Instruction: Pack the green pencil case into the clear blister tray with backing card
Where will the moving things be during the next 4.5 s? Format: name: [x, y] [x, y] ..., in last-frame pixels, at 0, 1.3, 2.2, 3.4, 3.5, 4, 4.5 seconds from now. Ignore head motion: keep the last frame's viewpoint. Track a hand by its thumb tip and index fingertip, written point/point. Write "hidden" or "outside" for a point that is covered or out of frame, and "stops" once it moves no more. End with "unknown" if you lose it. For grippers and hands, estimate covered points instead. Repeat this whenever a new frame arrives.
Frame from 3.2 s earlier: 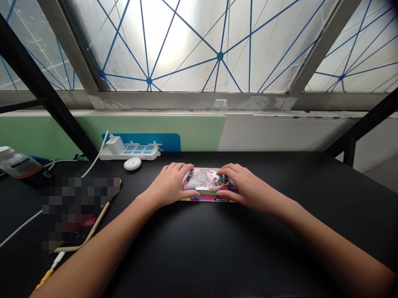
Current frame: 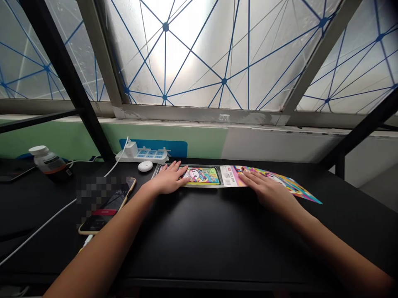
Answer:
green pencil case with cartoon lids: [193, 175] [202, 178] [201, 178] [205, 210] [206, 214] [216, 219] [216, 215]
clear plastic blister tray: [192, 177] [203, 179] stops
colorful printed backing card: [267, 181] [208, 207] [209, 200] stops
left hand: [191, 179]/[188, 167] [197, 179]/[195, 173] [197, 178]/[194, 162] [180, 230]/[180, 198] [178, 230]/[176, 197] [180, 233]/[173, 190] [181, 214]/[178, 202]
right hand: [259, 187]/[238, 176] [197, 223]/[185, 214] [213, 181]/[214, 173] [237, 231]/[229, 218] [235, 239]/[230, 215] [245, 188]/[246, 194] [253, 226]/[243, 202]

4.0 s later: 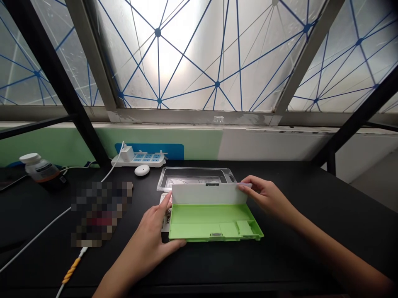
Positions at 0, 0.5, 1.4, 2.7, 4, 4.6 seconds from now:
green pencil case with cartoon lids: [213, 220] [213, 217] [205, 212] [206, 215] [201, 179] [192, 177]
colorful printed backing card: [165, 212] [165, 212] [165, 212] [165, 212] [165, 212] [214, 217]
left hand: [178, 237]/[170, 193] [178, 218]/[175, 205] [179, 226]/[167, 189] [170, 217]/[168, 196] [184, 182]/[174, 168] [191, 179]/[185, 168]
right hand: [241, 188]/[242, 194] [249, 226]/[239, 202] [202, 202]/[204, 201] [246, 233]/[236, 197] [219, 195]/[213, 183] [207, 215]/[206, 199]

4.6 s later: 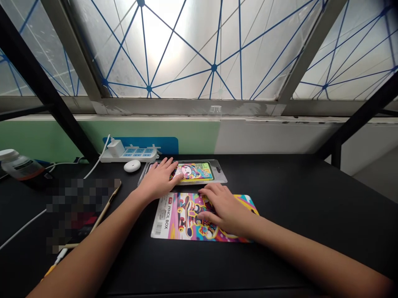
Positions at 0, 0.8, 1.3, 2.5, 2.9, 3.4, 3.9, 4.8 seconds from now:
green pencil case with cartoon lids: [185, 172] [183, 186] [182, 185] [203, 191] [202, 191] hidden hidden [207, 169]
clear plastic blister tray: [185, 173] [183, 187] [182, 186] [202, 192] [202, 192] hidden hidden [207, 168]
colorful printed backing card: [206, 217] [252, 196] [263, 194] [261, 196] [252, 195] [206, 193] [210, 192] [207, 182]
left hand: [183, 175]/[178, 163] [186, 176]/[181, 178] [186, 178]/[181, 179] [161, 154]/[169, 160] [160, 155]/[172, 160] [161, 154]/[175, 160] [173, 177]/[177, 166] [172, 158]/[178, 164]
right hand: [199, 215]/[199, 196] [235, 173]/[242, 182] [231, 178]/[234, 180] [239, 185]/[239, 182] [235, 186]/[231, 171] [182, 184]/[185, 171] [234, 181]/[231, 175] [229, 176]/[244, 176]

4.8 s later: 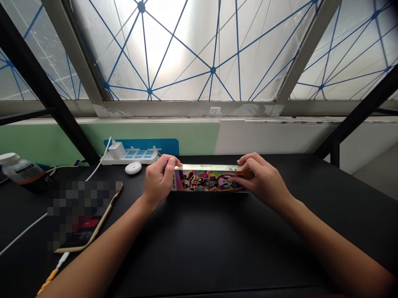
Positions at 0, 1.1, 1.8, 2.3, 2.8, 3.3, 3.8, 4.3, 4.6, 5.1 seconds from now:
green pencil case with cartoon lids: [208, 170] [207, 180] [210, 185] [197, 186] [184, 188] [191, 182] [188, 181] [187, 177] [188, 174] [197, 180]
clear plastic blister tray: [208, 168] [210, 179] [212, 184] [197, 187] [182, 190] [191, 183] [189, 182] [189, 178] [190, 175] [197, 181]
colorful printed backing card: [210, 181] [209, 183] [207, 178] [200, 182] [223, 181] [242, 182] [246, 185] [269, 173] [241, 203] [200, 220]
left hand: [173, 159]/[179, 165] [199, 193]/[200, 170] [190, 189]/[192, 184] [204, 201]/[198, 176] [201, 197]/[193, 170] [193, 184]/[190, 170] [189, 178]/[185, 167] [181, 175]/[177, 165] [183, 174]/[181, 165] [195, 184]/[195, 176]
right hand: [231, 176]/[245, 176] [224, 186]/[222, 162] [224, 187]/[219, 181] [210, 205]/[202, 182] [236, 191]/[230, 184] [224, 199]/[215, 180] [217, 199]/[206, 181] [256, 178]/[228, 165] [222, 211]/[200, 197] [170, 248]/[162, 224]

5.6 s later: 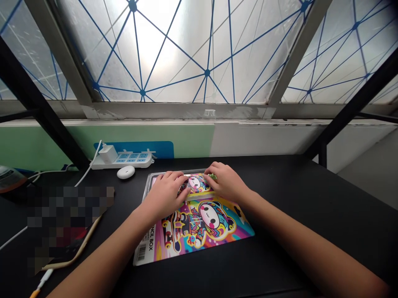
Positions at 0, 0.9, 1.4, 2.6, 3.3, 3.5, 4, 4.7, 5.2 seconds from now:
green pencil case with cartoon lids: [193, 184] [194, 182] [188, 179] [203, 237] [202, 229] [200, 228] [194, 232] [194, 222] [196, 229]
clear plastic blister tray: [192, 184] [194, 185] [188, 192] stops
left hand: [189, 187]/[189, 179] [190, 184]/[187, 176] [182, 183]/[176, 166] [167, 258]/[150, 208] [161, 242]/[157, 220] [162, 237]/[158, 224] [167, 252]/[150, 208] [169, 243]/[154, 203] [147, 236]/[151, 209]
right hand: [204, 177]/[204, 177] [205, 187]/[208, 177] [205, 179]/[206, 173] [235, 199]/[234, 205] [238, 218]/[233, 205] [231, 203]/[228, 201] [198, 216]/[203, 214] [198, 206]/[201, 204] [235, 296]/[219, 252]

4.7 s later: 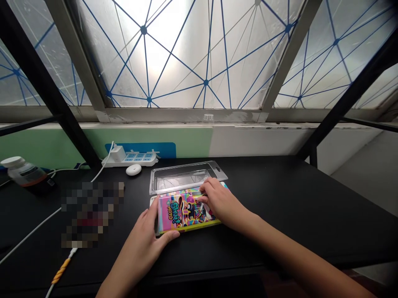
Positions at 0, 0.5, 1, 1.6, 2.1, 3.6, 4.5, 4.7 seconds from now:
green pencil case with cartoon lids: [194, 210] [195, 214] [197, 212] [196, 209] [191, 168] [184, 175] [181, 184] [179, 184]
colorful printed backing card: [190, 194] [190, 194] [190, 194] [190, 194] [190, 194] [205, 198] [240, 186] [242, 188]
left hand: [173, 226]/[161, 194] [156, 218]/[158, 199] [152, 223]/[157, 201] [163, 232]/[154, 195] [176, 181]/[161, 159] [183, 176]/[179, 165] [186, 178]/[179, 178] [186, 178]/[179, 178]
right hand: [198, 197]/[200, 196] [225, 260]/[214, 230] [239, 242]/[227, 195] [227, 221]/[225, 188] [216, 179]/[218, 155] [191, 210]/[194, 201] [216, 176]/[222, 183] [215, 179]/[224, 186]

